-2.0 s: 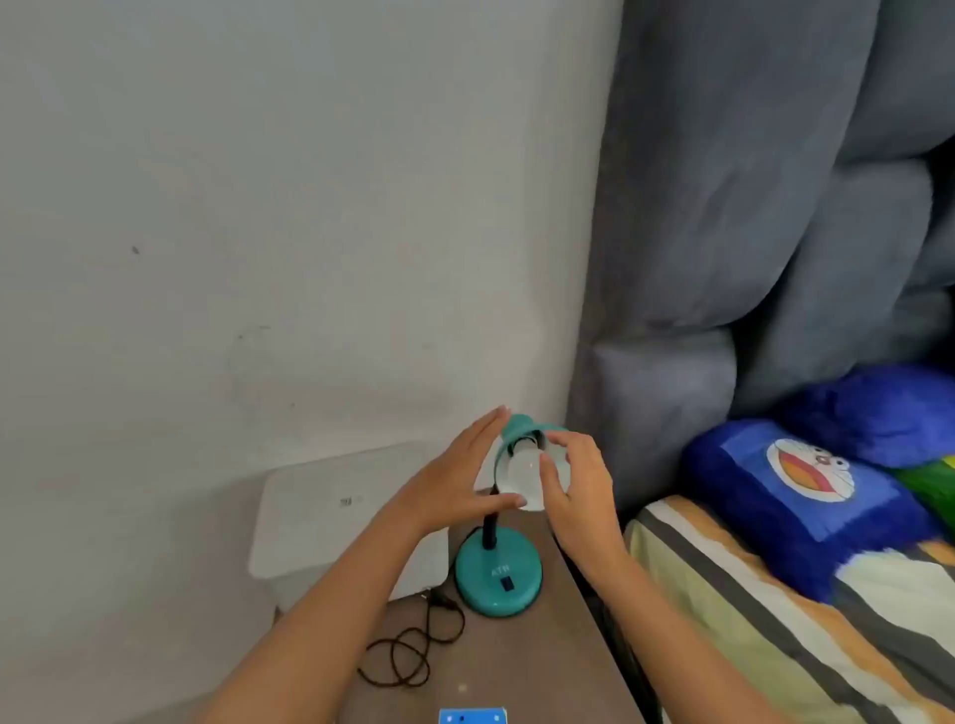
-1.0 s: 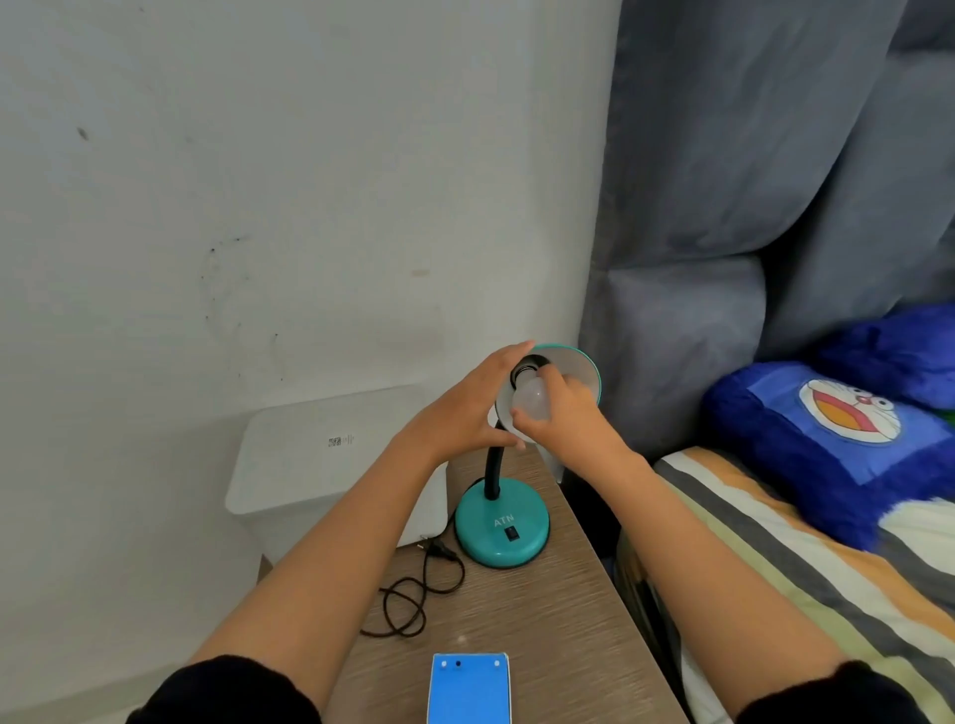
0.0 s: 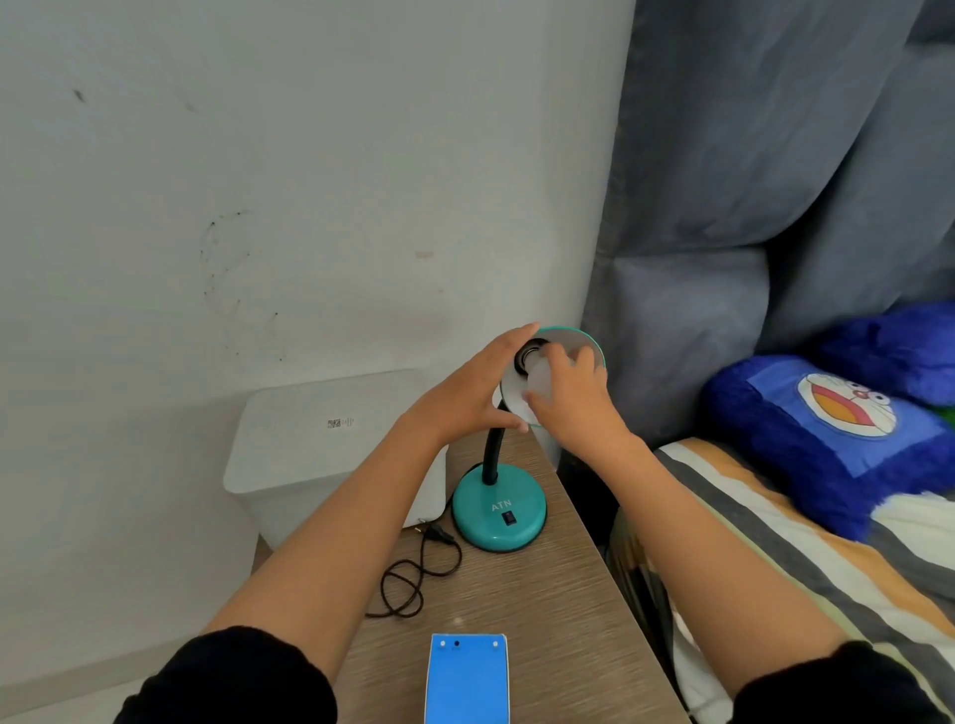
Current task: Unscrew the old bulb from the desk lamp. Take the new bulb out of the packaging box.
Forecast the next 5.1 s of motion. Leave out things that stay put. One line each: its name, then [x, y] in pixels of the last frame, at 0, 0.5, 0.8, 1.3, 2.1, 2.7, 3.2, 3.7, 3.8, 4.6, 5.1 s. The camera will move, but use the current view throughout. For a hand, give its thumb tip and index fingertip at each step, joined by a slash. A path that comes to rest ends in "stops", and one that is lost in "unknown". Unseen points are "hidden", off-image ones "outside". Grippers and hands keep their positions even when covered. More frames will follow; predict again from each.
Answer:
old white light bulb: [540, 375] [539, 376] [537, 375] [542, 372] [539, 368] [536, 372] [536, 369] [539, 377] [542, 377] [584, 606] [553, 692]
left hand: [531, 427]/[532, 324] [528, 426]/[530, 326] [528, 427]/[529, 324] [531, 426]/[533, 323] [530, 427]/[530, 322] [526, 426]/[530, 322] [527, 427]/[527, 322] [526, 424]/[526, 321] [527, 425]/[526, 320] [491, 678]/[470, 568] outside/[455, 619]
right hand: [529, 385]/[543, 345] [532, 395]/[543, 344] [522, 385]/[536, 343] [521, 369]/[546, 340] [522, 369]/[545, 349] [526, 390]/[537, 339] [518, 375]/[547, 342] [536, 397]/[536, 349] [542, 399]/[538, 350] [552, 602]/[568, 545] [530, 686]/[544, 625]

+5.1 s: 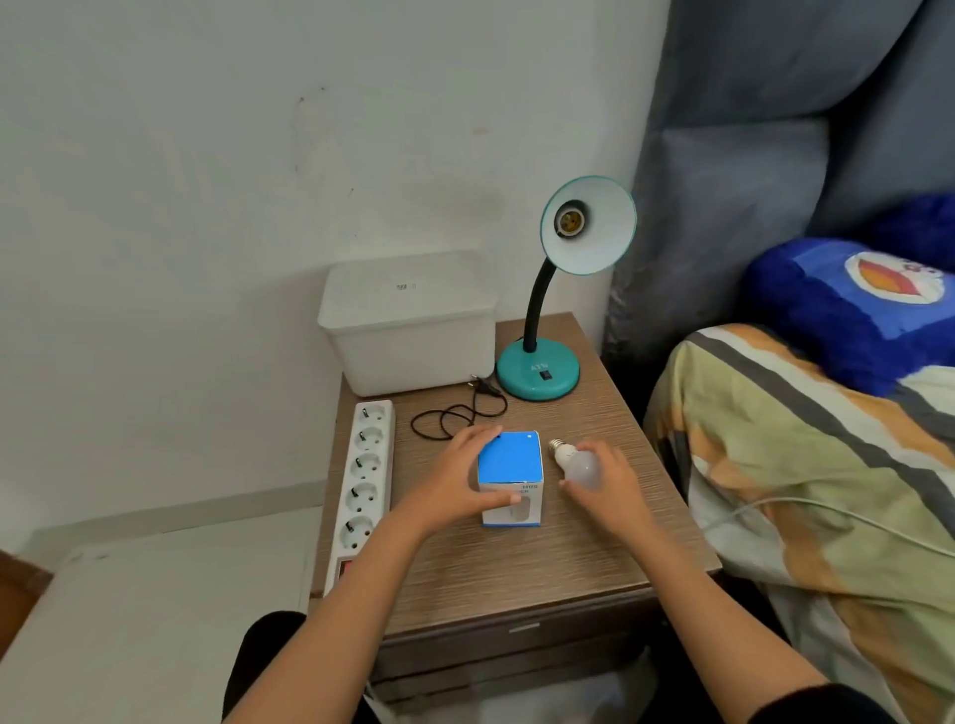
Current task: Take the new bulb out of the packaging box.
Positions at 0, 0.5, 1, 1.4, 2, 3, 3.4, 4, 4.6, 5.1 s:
old white light bulb: [577, 464] [563, 479] stops
new white light bulb: hidden hidden hidden hidden [510, 464] [507, 462] [516, 451] [558, 446] [585, 415] [554, 398]
left hand: [522, 496]/[501, 424] [523, 496]/[501, 425] [526, 497]/[501, 424] [523, 497]/[501, 426] [529, 496]/[483, 405] stops
right hand: [560, 483]/[575, 445] [547, 446]/[551, 408] [517, 474]/[508, 433] [516, 476]/[508, 435] [522, 385]/[518, 381] [496, 476]/[506, 454] [505, 459]/[500, 425] [546, 463]/[548, 428] [561, 410]/[581, 395] [535, 387]/[547, 381]

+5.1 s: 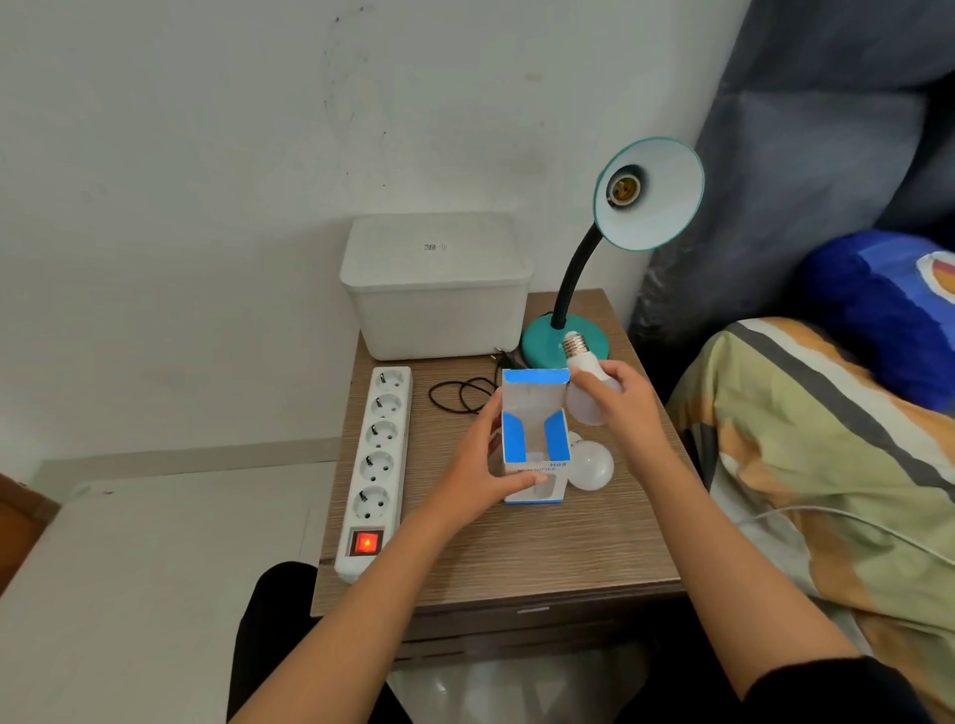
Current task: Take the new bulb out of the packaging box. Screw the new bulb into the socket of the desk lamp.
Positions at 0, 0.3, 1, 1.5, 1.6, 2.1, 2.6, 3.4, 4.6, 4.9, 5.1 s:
new white light bulb: [589, 382] [591, 412] [582, 425] [592, 415] [613, 385] [653, 201] [636, 195] [635, 202] [648, 189] stops
left hand: [545, 475]/[510, 387] [547, 470]/[506, 393] [530, 448]/[520, 411] [529, 447]/[518, 408] [527, 425]/[519, 386] [619, 258]/[606, 151] [624, 240]/[620, 145] [620, 234]/[622, 147] [618, 250]/[624, 144] stops
right hand: [570, 368]/[581, 363] [567, 406]/[580, 395] [558, 431]/[573, 407] [564, 419]/[581, 398] [585, 386]/[604, 366] [631, 211]/[646, 197] [625, 202]/[650, 195] [611, 222]/[649, 199] [621, 195]/[670, 178] [630, 180]/[666, 176] [633, 169]/[667, 188]

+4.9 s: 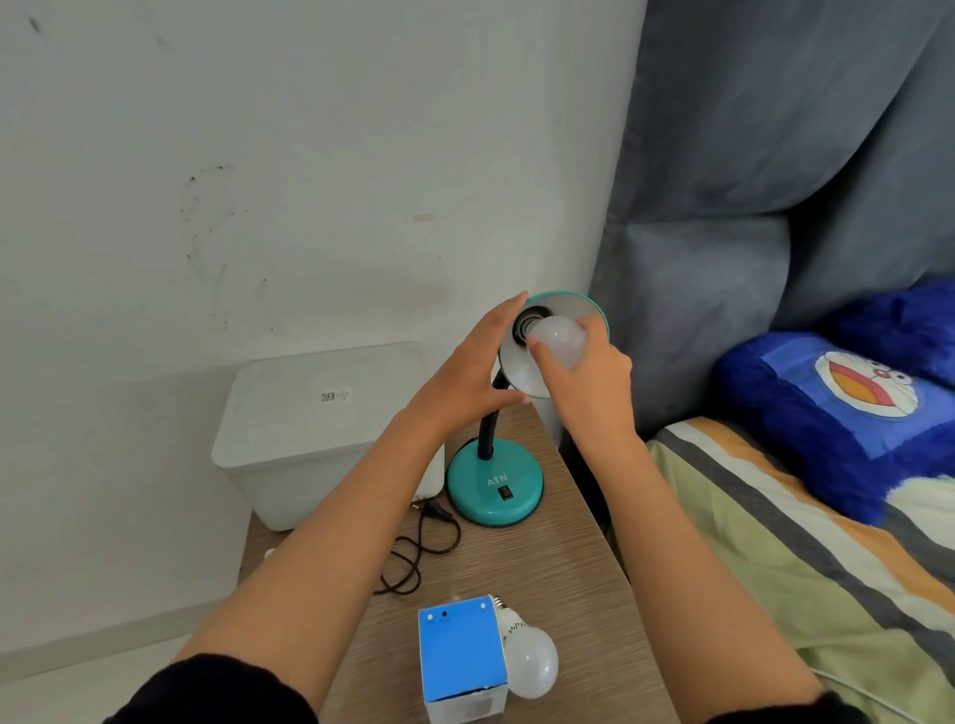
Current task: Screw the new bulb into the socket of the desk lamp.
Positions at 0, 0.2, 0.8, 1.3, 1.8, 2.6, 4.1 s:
right hand: [531, 334]/[569, 322] [533, 324]/[572, 332] [539, 368]/[558, 315] [518, 342]/[566, 309] [526, 325]/[560, 328] [529, 328]/[562, 336] [526, 339]/[563, 336]

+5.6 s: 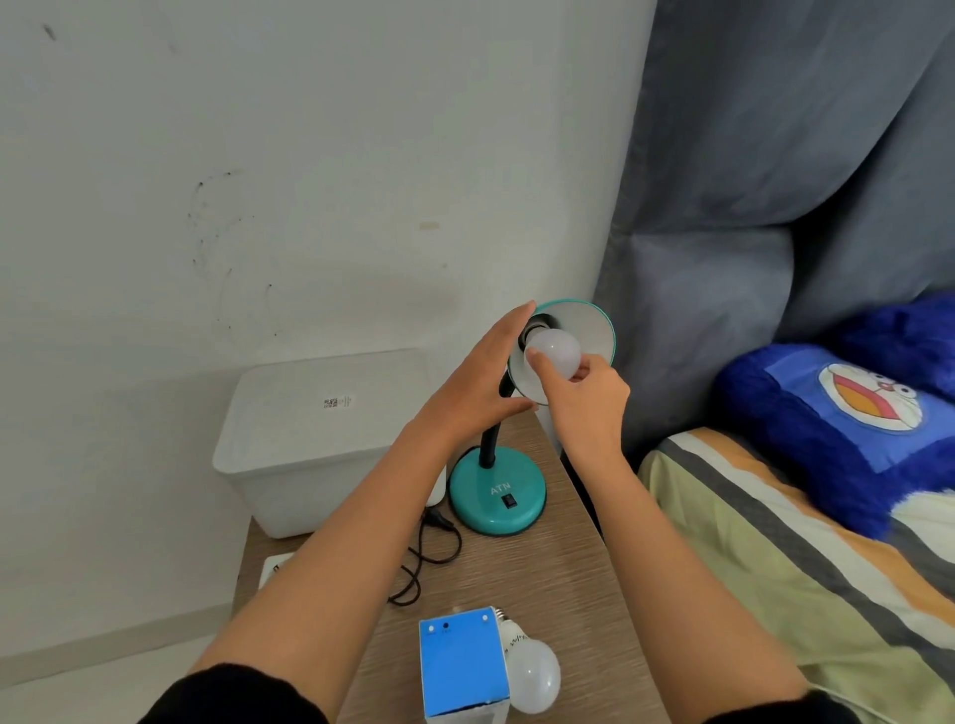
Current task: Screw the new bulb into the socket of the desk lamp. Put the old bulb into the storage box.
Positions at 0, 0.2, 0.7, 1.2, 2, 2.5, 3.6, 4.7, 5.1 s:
old white light bulb: [528, 669] [528, 669] [528, 669] [528, 669] [528, 669] [528, 669] [528, 669] [528, 669] [541, 553]
white storage box lid: [334, 405] [334, 405] [334, 405] [334, 405] [332, 402] [294, 362] outside outside outside
left hand: [543, 397]/[525, 305] [548, 396]/[528, 300] [483, 365]/[464, 295] [255, 398]/[216, 361] [270, 408]/[237, 385] [212, 369]/[171, 335] outside outside/[372, 686] [407, 634]/[392, 620]
right hand: [531, 348]/[557, 362] [533, 350]/[562, 359] [527, 351]/[576, 307] [384, 384]/[414, 335] [400, 396]/[430, 375] [383, 364]/[415, 336] outside [587, 697]/[605, 642] [544, 582]/[543, 525]

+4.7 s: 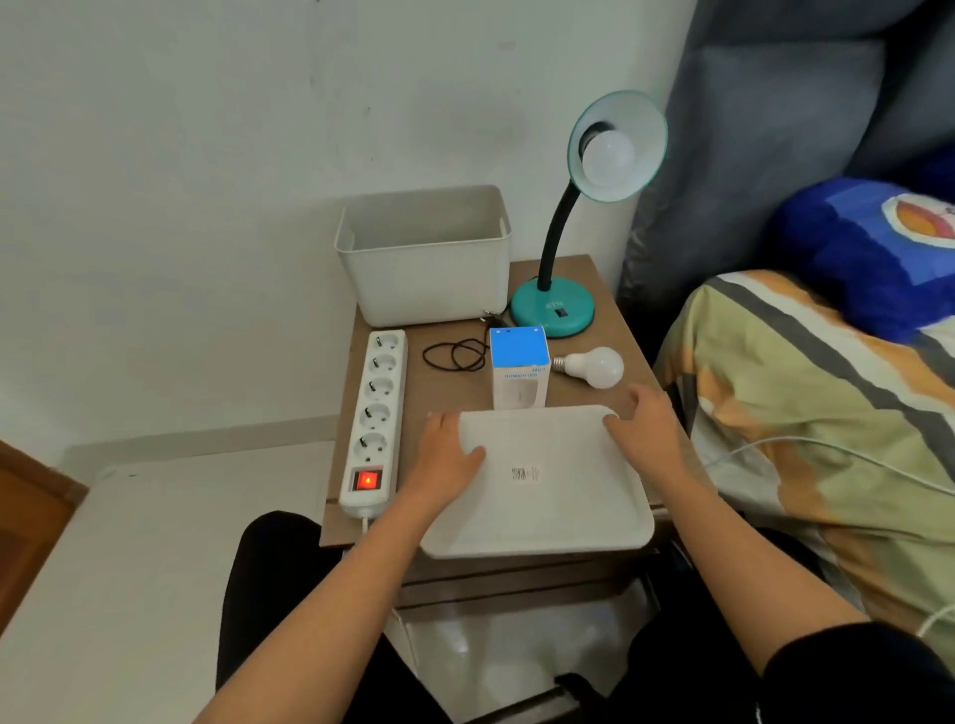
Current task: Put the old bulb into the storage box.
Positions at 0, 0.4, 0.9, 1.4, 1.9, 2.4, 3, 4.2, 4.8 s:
old white light bulb: [595, 367] [582, 348] [585, 356] [519, 240] [460, 211] [451, 239] [450, 222] hidden hidden
white storage box lid: [530, 476] [525, 466] [525, 466] [525, 466] [525, 466] [525, 466] [525, 466] [529, 480] [541, 436]
left hand: [479, 445]/[450, 404] [475, 379]/[463, 376] [470, 393]/[460, 391] [443, 272]/[430, 272] [410, 218]/[404, 220] [409, 247]/[400, 244] [411, 225]/[397, 233] [464, 486]/[440, 470] [463, 439]/[417, 393]
right hand: [608, 419]/[627, 393] [584, 356]/[588, 319] [577, 363]/[599, 342] [509, 250]/[529, 221] [455, 223]/[468, 205] [444, 244]/[460, 230] [493, 208]/[502, 218] [609, 473]/[628, 456] [635, 439]/[663, 413]

